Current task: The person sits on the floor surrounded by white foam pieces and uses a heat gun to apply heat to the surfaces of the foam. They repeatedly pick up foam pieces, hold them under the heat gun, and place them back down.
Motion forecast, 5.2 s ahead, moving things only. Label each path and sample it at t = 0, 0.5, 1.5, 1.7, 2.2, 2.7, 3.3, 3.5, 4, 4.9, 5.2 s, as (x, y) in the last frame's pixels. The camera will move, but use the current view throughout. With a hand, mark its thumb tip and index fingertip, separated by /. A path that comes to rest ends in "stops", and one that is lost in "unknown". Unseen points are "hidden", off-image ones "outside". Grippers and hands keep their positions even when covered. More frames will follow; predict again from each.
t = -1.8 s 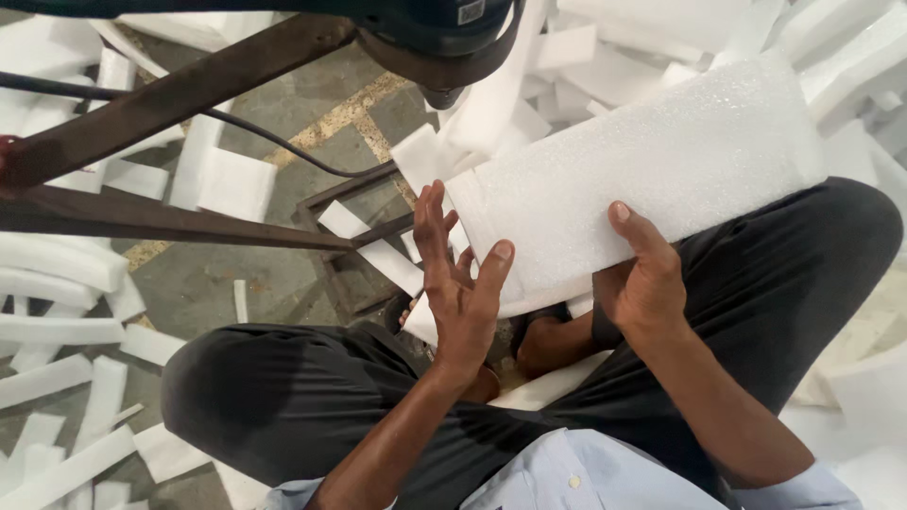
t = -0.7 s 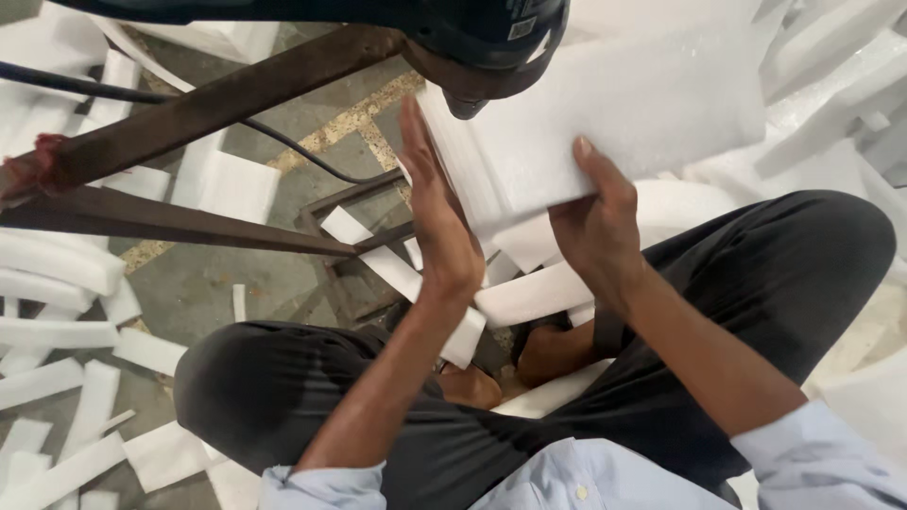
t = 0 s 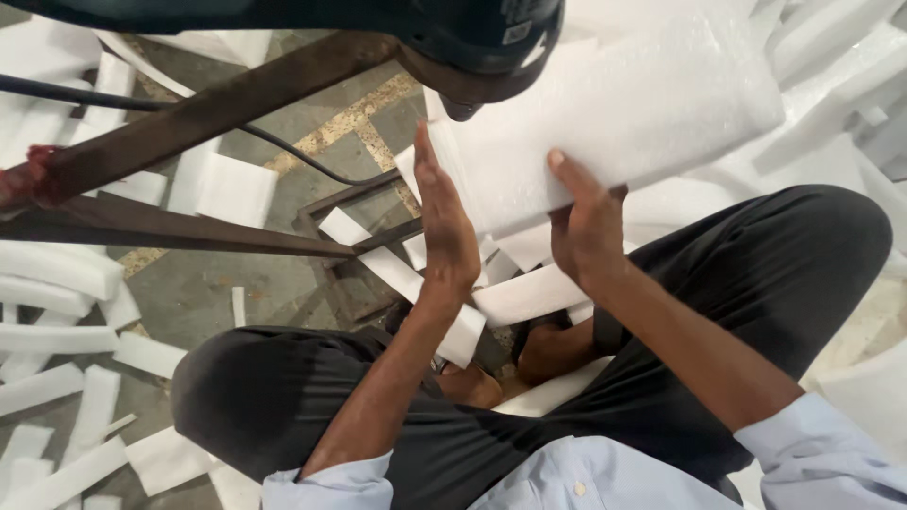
hollow white foam box: (602, 116) (679, 191) (621, 230) (604, 225) (624, 201) (619, 126) (598, 238) (602, 232) (605, 232) (586, 161) (584, 112)
left hand: (429, 169)/(424, 121) (437, 203)/(464, 198) (465, 247)/(431, 177) (439, 227)/(422, 171) (448, 183)/(443, 147) (455, 134)/(451, 82) (439, 216)/(455, 182) (431, 218)/(441, 183) (509, 282)/(427, 178) (464, 201)/(435, 193) (426, 146)/(435, 139)
right hand: (564, 159)/(572, 145) (627, 255)/(618, 216) (785, 214)/(791, 193) (746, 206)/(746, 178) (751, 173)/(735, 172) (771, 67)/(754, 75) (702, 200)/(706, 185) (721, 211)/(729, 168) (747, 255)/(735, 124) (553, 227)/(538, 188) (534, 170)/(526, 134)

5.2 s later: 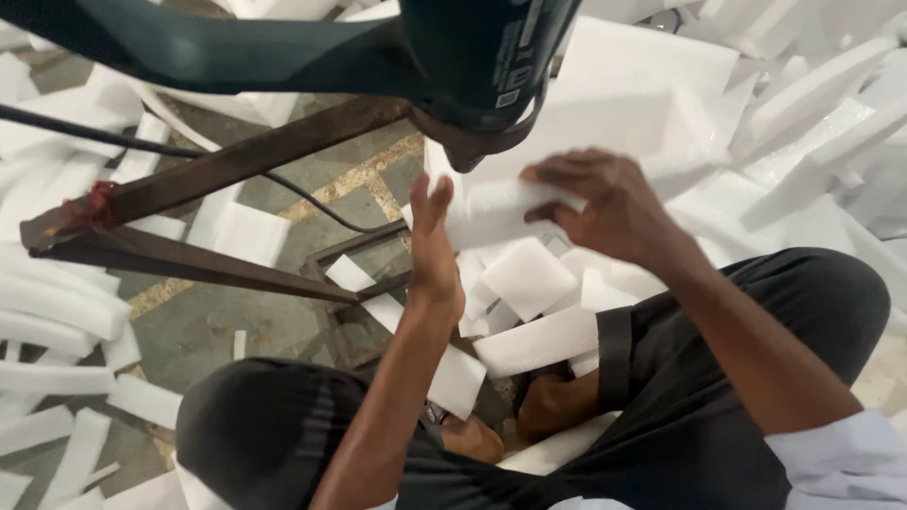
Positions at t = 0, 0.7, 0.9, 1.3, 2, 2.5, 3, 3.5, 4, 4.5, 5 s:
hollow white foam box: (574, 163) (593, 171) (585, 160) (606, 224) (574, 256) (572, 274) (581, 201) (549, 172) hidden hidden hidden
small white foam block: hidden hidden hidden hidden hidden hidden hidden hidden (510, 193) (518, 185) (613, 220)
left hand: (430, 189)/(438, 182) (415, 240)/(438, 217) (379, 249)/(433, 213) (407, 253)/(453, 214) (435, 210)/(455, 178) (480, 252)/(441, 201) (429, 202)/(456, 194) (422, 214)/(429, 200) (525, 322)/(507, 338) (569, 372)/(534, 318) (597, 338)/(532, 230)
right hand: (528, 213)/(521, 181) (535, 239)/(515, 226) (526, 241)/(507, 220) (532, 244)/(528, 213) (518, 199)/(523, 205) (640, 202)/(639, 184) (680, 224)/(703, 207) (660, 142)/(671, 132) (659, 78)/(682, 40) (520, 201)/(557, 174) (543, 272)/(569, 263)

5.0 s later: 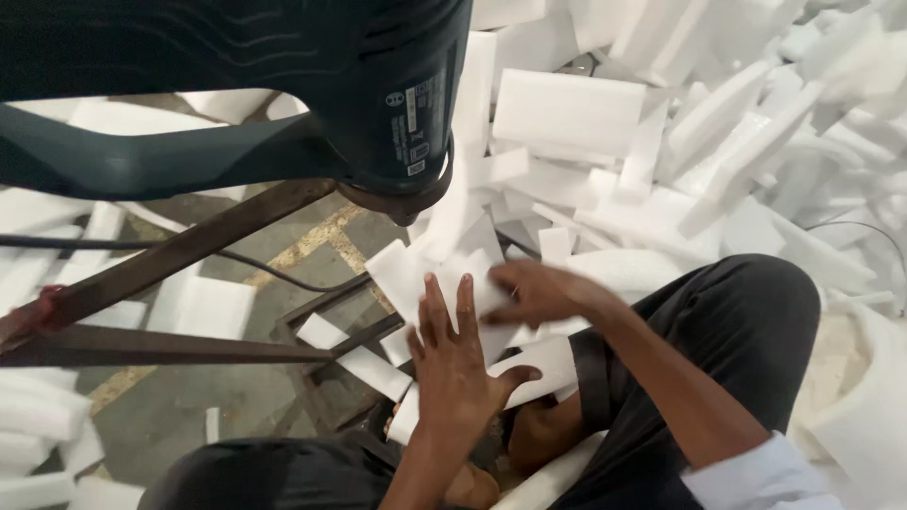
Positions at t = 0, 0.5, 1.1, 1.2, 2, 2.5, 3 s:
small white foam block: (472, 290) (504, 347) (424, 343) (410, 345) (426, 388) (462, 378) (476, 388)
wide rectangular white foam slabs: (568, 113) (568, 113) (506, 45) (504, 51) (495, 88) (488, 115) (495, 124)
left hand: (538, 370)/(460, 278) (513, 354)/(439, 294) (535, 385)/(468, 311) (529, 390)/(469, 315) (512, 422)/(465, 335) (509, 433)/(473, 345) (518, 407)/(473, 330)
right hand: (486, 311)/(511, 297) (563, 147)/(544, 182) (475, 120)/(479, 105) (473, 142)/(471, 127) (491, 121)/(489, 113) (470, 98)/(476, 90) (407, 197)/(409, 197)

